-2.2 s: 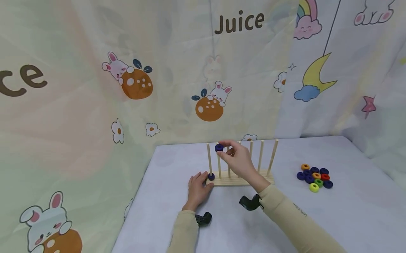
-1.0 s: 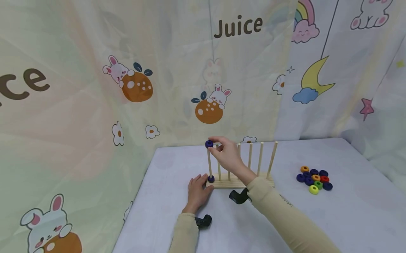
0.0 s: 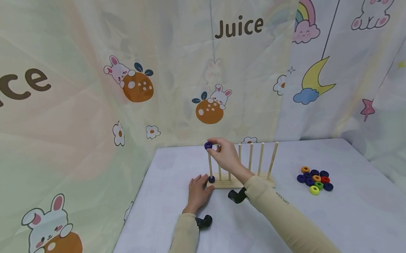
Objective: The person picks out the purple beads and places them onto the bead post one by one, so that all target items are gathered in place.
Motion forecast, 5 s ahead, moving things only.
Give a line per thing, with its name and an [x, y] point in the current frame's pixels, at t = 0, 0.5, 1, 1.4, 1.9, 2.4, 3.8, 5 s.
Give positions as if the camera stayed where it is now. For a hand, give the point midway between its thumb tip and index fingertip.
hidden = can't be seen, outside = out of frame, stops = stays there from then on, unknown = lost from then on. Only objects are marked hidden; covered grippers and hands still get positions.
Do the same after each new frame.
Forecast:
purple bead: [208, 145] [208, 147] [211, 177] stops
right hand: [209, 146] [209, 148] [210, 147] [213, 149] [218, 158] [225, 166] [257, 182] [286, 180]

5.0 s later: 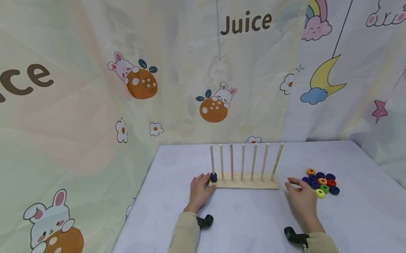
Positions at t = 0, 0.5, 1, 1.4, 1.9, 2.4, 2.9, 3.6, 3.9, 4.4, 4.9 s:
purple bead: [315, 184] [315, 184] [315, 184] [315, 184] [314, 183] [313, 184] [313, 184] [311, 183] [307, 183] [294, 184] [285, 185]
right hand: [290, 182] [308, 182] [320, 183] [319, 183] [318, 184] [317, 184] [316, 185] [314, 184] [309, 184] [296, 184] [286, 186]

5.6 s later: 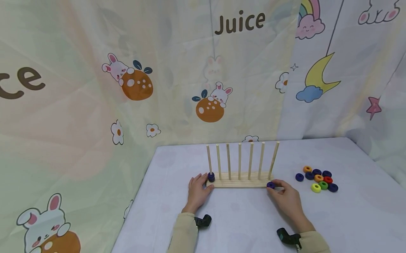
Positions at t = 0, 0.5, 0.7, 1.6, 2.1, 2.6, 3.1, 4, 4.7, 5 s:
purple bead: [271, 186] [263, 187] [258, 188] [246, 193] [242, 195] [238, 196] [230, 194] [224, 190] [220, 176] [220, 170]
right hand: [272, 186] [264, 188] [260, 189] [248, 194] [243, 196] [238, 197] [231, 196] [224, 191] [221, 177] [220, 172]

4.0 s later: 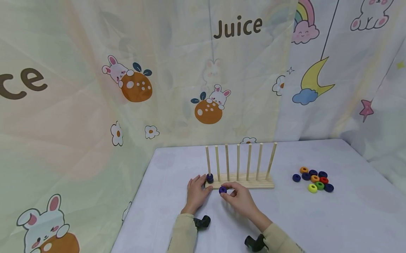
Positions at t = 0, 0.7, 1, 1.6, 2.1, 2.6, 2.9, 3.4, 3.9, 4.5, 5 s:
purple bead: [223, 190] [220, 177] [219, 171] [215, 164] [212, 155] [212, 150] [210, 146] [208, 145] [207, 146] [208, 149] [209, 173]
right hand: [223, 192] [220, 178] [219, 172] [215, 164] [212, 156] [212, 150] [211, 146] stops

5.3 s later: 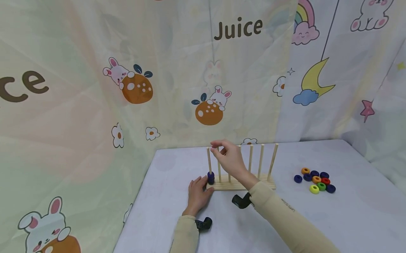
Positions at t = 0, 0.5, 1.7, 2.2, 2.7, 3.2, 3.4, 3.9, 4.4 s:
right hand: [212, 147] [219, 156] [241, 173] [256, 177] [264, 180] [271, 180] [276, 180] [289, 177] [298, 176]

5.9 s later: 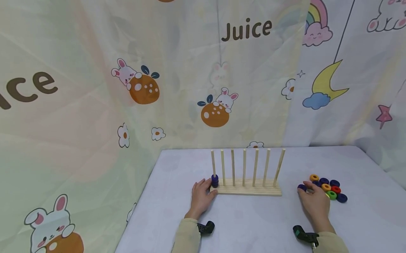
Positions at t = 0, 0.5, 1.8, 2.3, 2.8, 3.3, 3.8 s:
purple bead: [302, 188] [302, 188] [284, 188] [277, 190] [271, 191] [265, 193] [259, 193]
right hand: [306, 188] [307, 190] [287, 190] [279, 192] [273, 193] [267, 195] [261, 195]

